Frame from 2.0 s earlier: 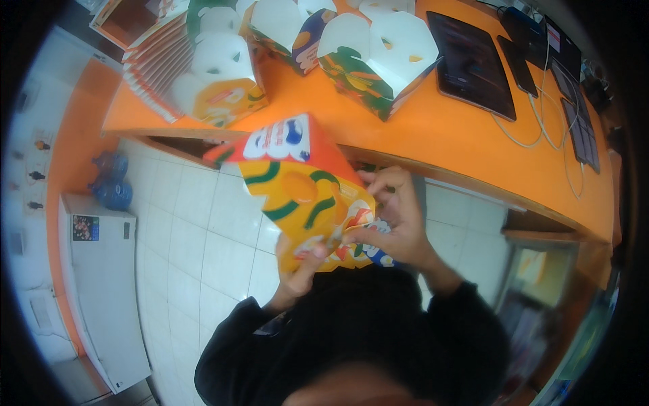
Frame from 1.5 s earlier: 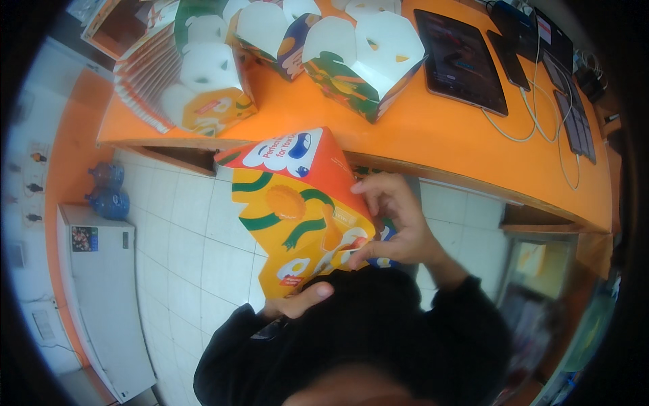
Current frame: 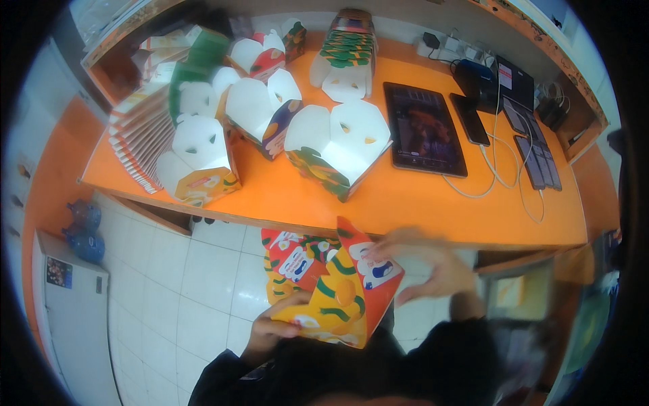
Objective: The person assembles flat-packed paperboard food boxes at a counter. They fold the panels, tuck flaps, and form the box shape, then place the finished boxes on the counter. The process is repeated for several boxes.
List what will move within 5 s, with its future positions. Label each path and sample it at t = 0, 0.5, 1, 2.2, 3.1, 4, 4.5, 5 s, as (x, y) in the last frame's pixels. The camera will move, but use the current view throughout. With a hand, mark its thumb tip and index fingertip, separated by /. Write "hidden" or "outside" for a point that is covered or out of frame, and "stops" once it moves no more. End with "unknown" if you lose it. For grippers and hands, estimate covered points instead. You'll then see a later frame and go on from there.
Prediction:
colorful paperboard food box: (343, 289) (335, 292) (331, 295) (328, 281) (323, 307) (326, 312) (322, 304) (320, 310)
left hand: (276, 322)/(315, 300) (333, 307)/(324, 268) (328, 297)/(321, 276) (300, 301)/(289, 276) (325, 304)/(315, 288) (313, 295)/(311, 274) (315, 291)/(307, 281) (322, 315)/(313, 303)
right hand: (395, 292)/(382, 252) (346, 298)/(334, 258) (345, 306)/(333, 262) (359, 298)/(352, 298) (338, 284)/(333, 268) (342, 291)/(332, 287) (336, 285)/(321, 270) (339, 304)/(323, 265)

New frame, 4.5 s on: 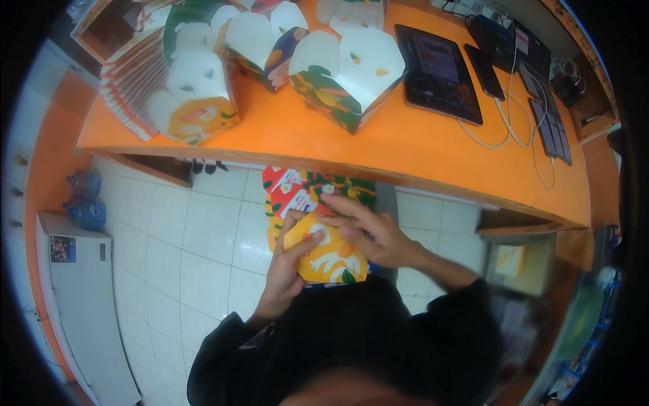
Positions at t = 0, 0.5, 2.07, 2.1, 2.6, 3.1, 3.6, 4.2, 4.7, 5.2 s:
colorful paperboard food box: (328, 249) (325, 255) (351, 225) (357, 219) (363, 202) (348, 210) (339, 215) (386, 211) (418, 124) (388, 117)
left hand: (320, 234)/(311, 223) (327, 261)/(317, 247) (349, 280)/(291, 213) (348, 280)/(290, 212) (347, 273)/(290, 210) (344, 276)/(282, 211) (339, 275)/(277, 204) (351, 268)/(330, 201) (324, 197)/(305, 169) (312, 181)/(291, 154)
right hand: (343, 228)/(327, 211) (346, 249)/(328, 206) (370, 277)/(384, 171) (370, 278)/(385, 171) (379, 288)/(396, 182) (392, 303)/(404, 197) (364, 284)/(397, 196) (403, 236)/(438, 163) (404, 175)/(459, 112) (382, 174)/(436, 103)

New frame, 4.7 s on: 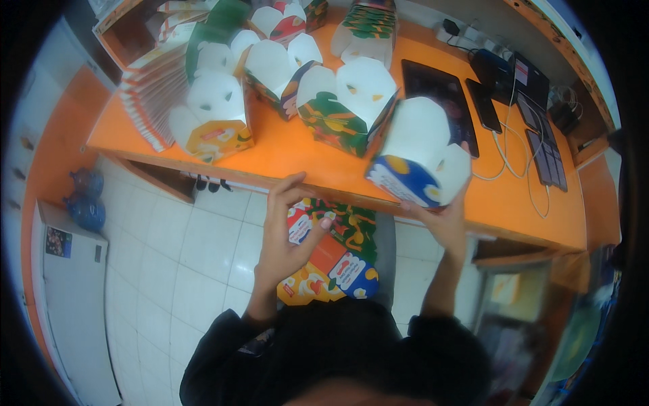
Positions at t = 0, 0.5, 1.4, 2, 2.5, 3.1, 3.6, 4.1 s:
colorful paperboard food box: (418, 157) (391, 149) (414, 158) (457, 250) (382, 245) (330, 263) (342, 268) (334, 267)
colorful paperboard food box: (347, 106) (347, 106) (333, 98) (341, 201) (317, 239) (303, 264) (319, 268) (314, 266)
left hand: (327, 222)/(311, 194) (317, 207)/(299, 180) (348, 137)/(287, 100) (321, 234)/(320, 180) (337, 276)/(328, 229) (308, 292)/(302, 236) (331, 295)/(332, 244) (329, 292)/(324, 239)
right hand: (403, 204)/(457, 146) (383, 203)/(435, 137) (408, 215)/(428, 169) (488, 251)/(480, 192) (394, 264)/(407, 221) (337, 269)/(334, 250) (313, 281)/(309, 259) (300, 278)/(298, 255)

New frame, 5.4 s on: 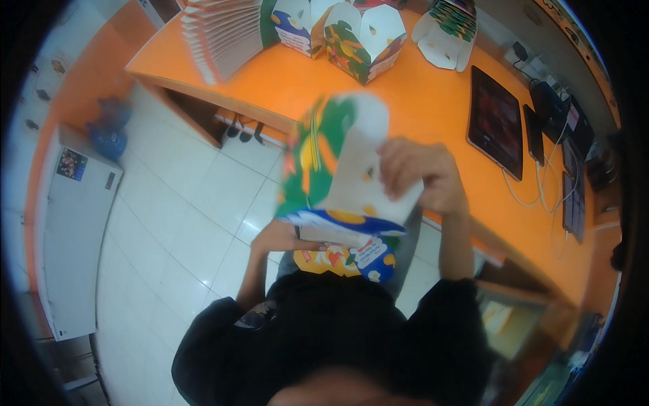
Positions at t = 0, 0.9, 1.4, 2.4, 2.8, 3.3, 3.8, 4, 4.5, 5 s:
colorful paperboard food box: (330, 233) (349, 247) (349, 252) (352, 234) (351, 227) (348, 226) (349, 216) (349, 217) (353, 215) (356, 211)
colorful paperboard food box: (345, 167) (375, 259) (379, 262) (368, 234) (366, 229) (363, 224) (355, 214) (355, 215) (359, 214) (362, 209)
colorful paperboard food box: (364, 43) (364, 43) (364, 43) (364, 43) (364, 43) (364, 43) (360, 36) (355, 30) (394, 66) (427, 124)
left hand: (321, 250)/(305, 185) (348, 268)/(372, 218) (347, 272)/(373, 226) (353, 259)/(354, 202) (351, 260)/(349, 200) (347, 258)/(344, 195) (344, 250)/(328, 190) (345, 252)/(330, 191) (346, 250)/(333, 188) (352, 247)/(334, 188)
right hand: (397, 186)/(394, 190) (368, 265)/(360, 237) (372, 272)/(363, 241) (365, 254)/(350, 239) (348, 260)/(343, 250) (360, 250)/(346, 240) (360, 62)/(378, 11) (344, 54)/(353, 20) (429, 83)/(419, 68) (420, 144)/(416, 129)

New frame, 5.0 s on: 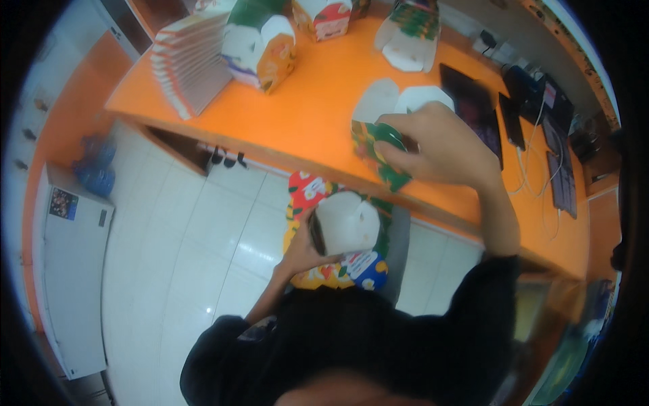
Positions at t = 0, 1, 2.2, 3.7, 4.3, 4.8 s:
colorful paperboard food box: (342, 225) (328, 246) (341, 237) (336, 236) (328, 236) (330, 243)
colorful paperboard food box: (398, 132) (369, 249) (381, 245) (356, 235) stops
left hand: (343, 260)/(317, 205) (343, 266)/(332, 220) (349, 262)/(353, 207) (337, 269)/(334, 207) (331, 268)/(326, 204) (331, 273)/(326, 212)
right hand: (391, 154)/(385, 141) (363, 264)/(349, 235) (368, 263)/(370, 215) (336, 263)/(334, 246) (329, 259)/(323, 239) (335, 261)/(322, 238)

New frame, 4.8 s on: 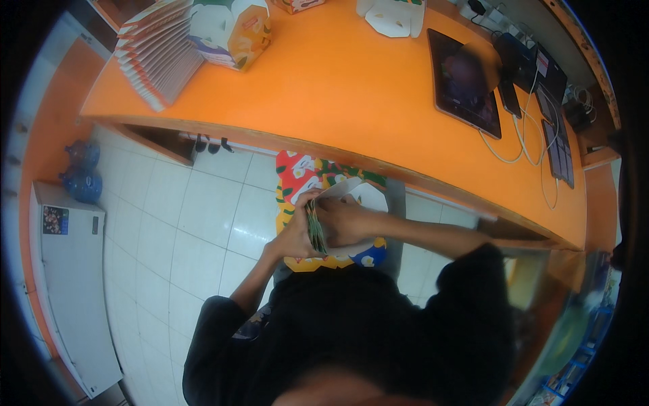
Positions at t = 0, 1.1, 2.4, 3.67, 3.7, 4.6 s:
colorful paperboard food box: (324, 223) (329, 204) (327, 204) (319, 231) (319, 232) (337, 215)
colorful paperboard food box: (347, 213) (337, 199) (334, 201) hidden hidden hidden
colorful paperboard food box: (230, 32) (228, 31) (361, 87) (391, 225) (391, 223) (371, 200)
left hand: (328, 254)/(317, 191) (336, 242)/(304, 184) (332, 240)/(304, 185) (328, 247)/(317, 199) (328, 248)/(319, 201) (351, 244)/(335, 179)
right hand: (331, 241)/(316, 217) (253, 39)/(241, 27) (359, 85)/(343, 78) (407, 256)/(392, 222) (401, 254)/(384, 218) (344, 239)/(333, 220)

